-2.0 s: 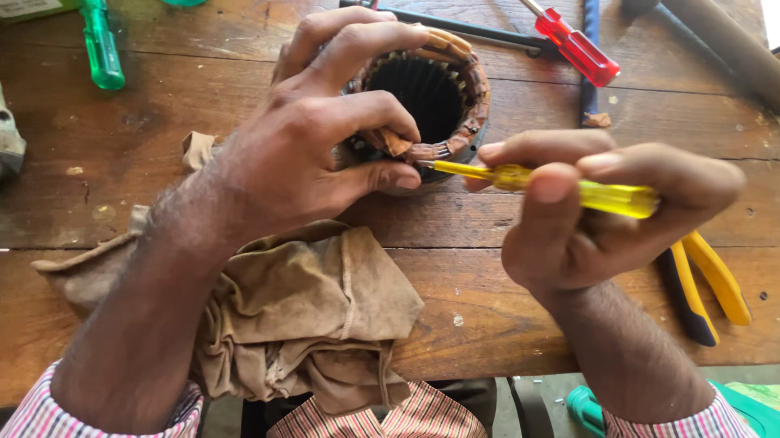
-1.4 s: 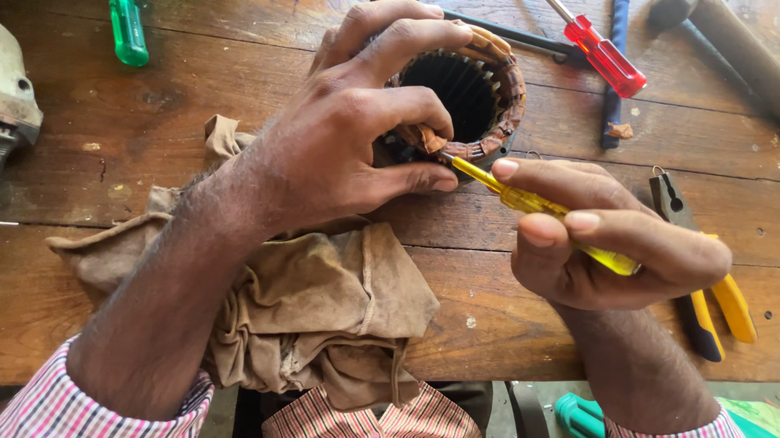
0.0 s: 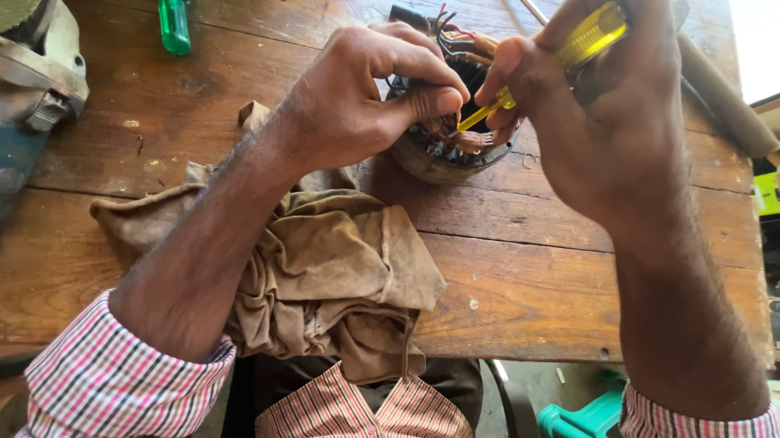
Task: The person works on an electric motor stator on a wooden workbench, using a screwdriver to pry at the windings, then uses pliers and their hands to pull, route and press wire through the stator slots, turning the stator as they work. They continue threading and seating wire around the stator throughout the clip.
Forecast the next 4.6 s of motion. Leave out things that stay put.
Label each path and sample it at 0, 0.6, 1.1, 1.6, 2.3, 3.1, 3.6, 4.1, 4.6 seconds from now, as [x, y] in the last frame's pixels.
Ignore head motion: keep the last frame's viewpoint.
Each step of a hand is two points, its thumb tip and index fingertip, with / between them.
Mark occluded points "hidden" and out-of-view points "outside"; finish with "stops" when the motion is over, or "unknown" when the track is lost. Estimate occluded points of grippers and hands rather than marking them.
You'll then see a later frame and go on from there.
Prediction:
motor stator with copper windings: [457, 109] [464, 108] [469, 117] [459, 125] [458, 124] [451, 130] [451, 130] [451, 130] [465, 112]
small yellow screwdriver: [548, 63] [578, 119] [558, 161] [489, 63] [467, 97] [442, 105] [406, 16] [334, 163] [570, 228]
left hand: [460, 107]/[462, 95] [473, 108]/[465, 96] [471, 115]/[467, 101] [457, 106]/[465, 89] [435, 97]/[453, 86] outside/[324, 3] outside outside [440, 127]/[458, 89]
right hand: [519, 51]/[548, 46] [542, 108]/[602, 97] [508, 139]/[579, 128] [445, 81]/[464, 66] [456, 25]/[464, 47] [398, 19]/[405, 13] [378, 30]/[398, 27] [331, 207]/[312, 130] [529, 215]/[546, 203]

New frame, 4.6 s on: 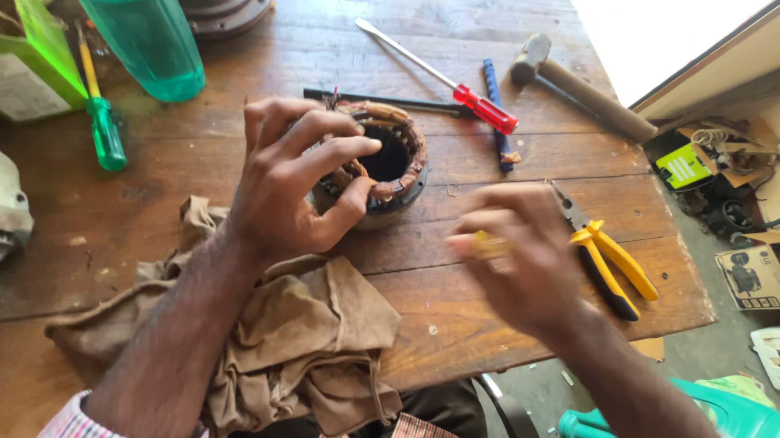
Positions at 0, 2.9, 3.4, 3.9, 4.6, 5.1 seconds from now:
motor stator with copper windings: [380, 164] [349, 170] [349, 170] [349, 170] [387, 168] [383, 171]
small yellow screwdriver: [487, 243] [372, 193] [400, 179] [429, 164] [492, 225] [482, 195]
left hand: [358, 182]/[364, 149] [442, 216]/[425, 176] unknown
right hand: [451, 240]/[464, 227] [334, 164]/[360, 157] unknown

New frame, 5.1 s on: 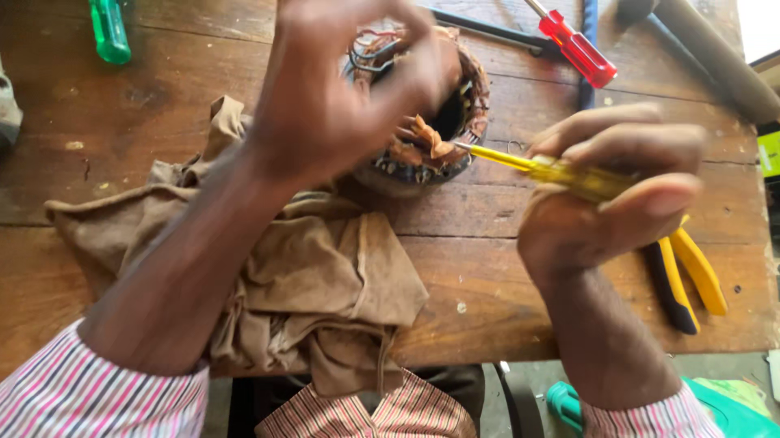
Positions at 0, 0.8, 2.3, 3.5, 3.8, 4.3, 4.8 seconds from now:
motor stator with copper windings: [427, 122] [434, 117] [421, 118] [430, 128] [432, 131] [432, 138] [428, 128]
small yellow screwdriver: [555, 173] [542, 187] [496, 142] stops
yellow-handled pliers: [678, 258] [678, 258] [622, 244] [540, 207] [545, 208] [528, 226] [514, 238]
left hand: [455, 78]/[436, 51] [465, 164]/[425, 144] [461, 125]/[426, 88] [480, 121]/[454, 40] [481, 107]/[459, 24] [469, 80]/[454, 21] [463, 89]/[450, 55]
right hand: [694, 217]/[604, 142] [627, 206]/[571, 151] [599, 264]/[636, 251] [536, 255]/[544, 249] [541, 254]/[551, 263] [531, 264]/[520, 272] [536, 266]/[515, 292]

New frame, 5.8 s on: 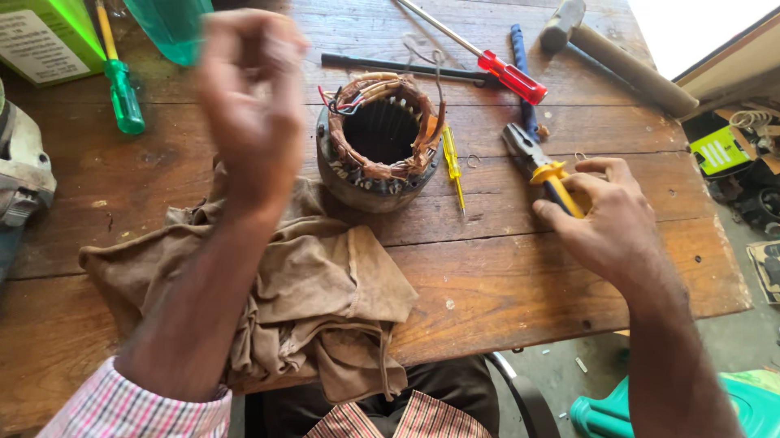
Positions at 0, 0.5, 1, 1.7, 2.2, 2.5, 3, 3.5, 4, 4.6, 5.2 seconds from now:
motor stator with copper windings: [379, 141] [379, 141] [390, 132] [398, 141] [396, 135] stops
yellow-handled pliers: [548, 176] [566, 178] [566, 178] [543, 184] [536, 208] [521, 188] [519, 179] [524, 171] [524, 173] [513, 169] [497, 204]
left hand: [288, 33]/[290, 42] [413, 131]/[389, 106] [414, 159]/[398, 150] [411, 193]/[389, 184] [418, 171]/[405, 162] [419, 164]/[398, 159] stops
right hand: [542, 206]/[558, 184] [436, 184]/[444, 140] [433, 172]/[441, 161] [534, 219]/[575, 205] [528, 232]/[561, 218] [534, 209]/[534, 189] [543, 177]/[531, 167] [551, 161]/[597, 129] [557, 163]/[592, 139] [512, 191]/[527, 176] [503, 233]/[527, 267]

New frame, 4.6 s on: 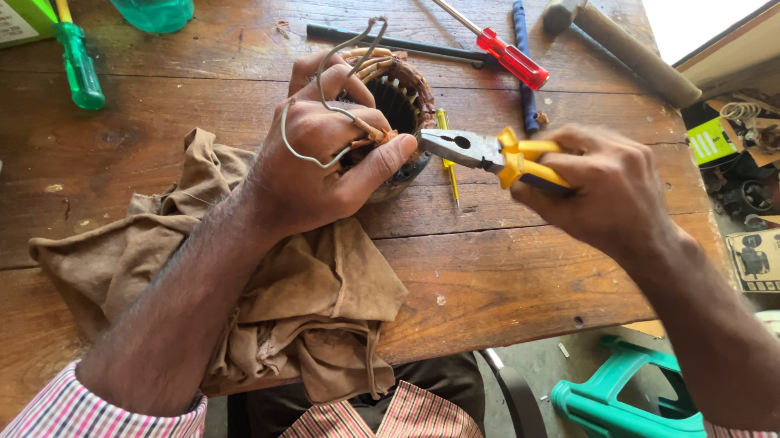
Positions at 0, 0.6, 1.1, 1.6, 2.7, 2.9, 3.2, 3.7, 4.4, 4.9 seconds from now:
yellow-handled pliers: [512, 158] [493, 196] [526, 173] [513, 186] [492, 210] [493, 201] [515, 189] [546, 167] [562, 165] [562, 165]
left hand: [409, 154]/[389, 141] [408, 151]/[388, 142] [417, 139]/[390, 137] [416, 133]/[389, 131] [405, 148]/[385, 152] [404, 149]/[389, 146] [408, 150]/[402, 140] [411, 129]/[410, 132] [370, 133]/[376, 99] [350, 104]/[375, 72]
right hand: [509, 181]/[525, 165] [499, 226]/[522, 261] [513, 215]/[526, 182] [535, 211]/[535, 188] [503, 251]/[489, 273] [495, 249]/[487, 262] [513, 233]/[505, 232] [511, 173]/[534, 147] [459, 126]/[451, 131] [440, 145]/[426, 137]

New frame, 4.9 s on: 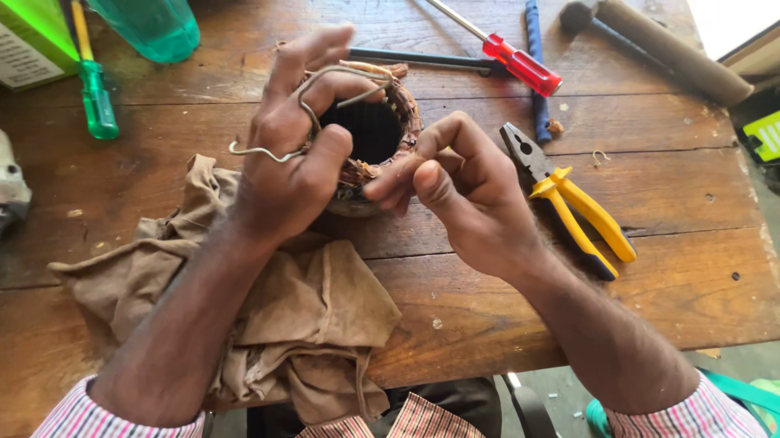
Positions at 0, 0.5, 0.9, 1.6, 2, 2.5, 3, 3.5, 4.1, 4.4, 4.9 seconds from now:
small yellow screwdriver: [446, 173] [446, 173] [446, 173] [446, 173] [446, 173] [512, 137] [516, 164] [503, 209] [476, 192] [510, 173] [448, 208]
left hand: [338, 128]/[364, 94] [369, 124]/[362, 118] [352, 114]/[357, 110] [388, 184]/[372, 164] [415, 170]/[398, 144] [393, 153]/[375, 162] [395, 154]/[372, 167] [401, 148]/[379, 158] [396, 181]/[398, 164] [394, 191]/[400, 162] [412, 191]/[397, 153]
right hand: [423, 172]/[414, 161] [444, 147]/[418, 175] [463, 157]/[441, 178] [428, 159]/[417, 142] [440, 158]/[453, 115] [517, 124]/[534, 75] [498, 162]/[542, 137] [488, 209]/[471, 183] [460, 202]/[460, 155] [487, 175]/[486, 151] [433, 207]/[431, 193]

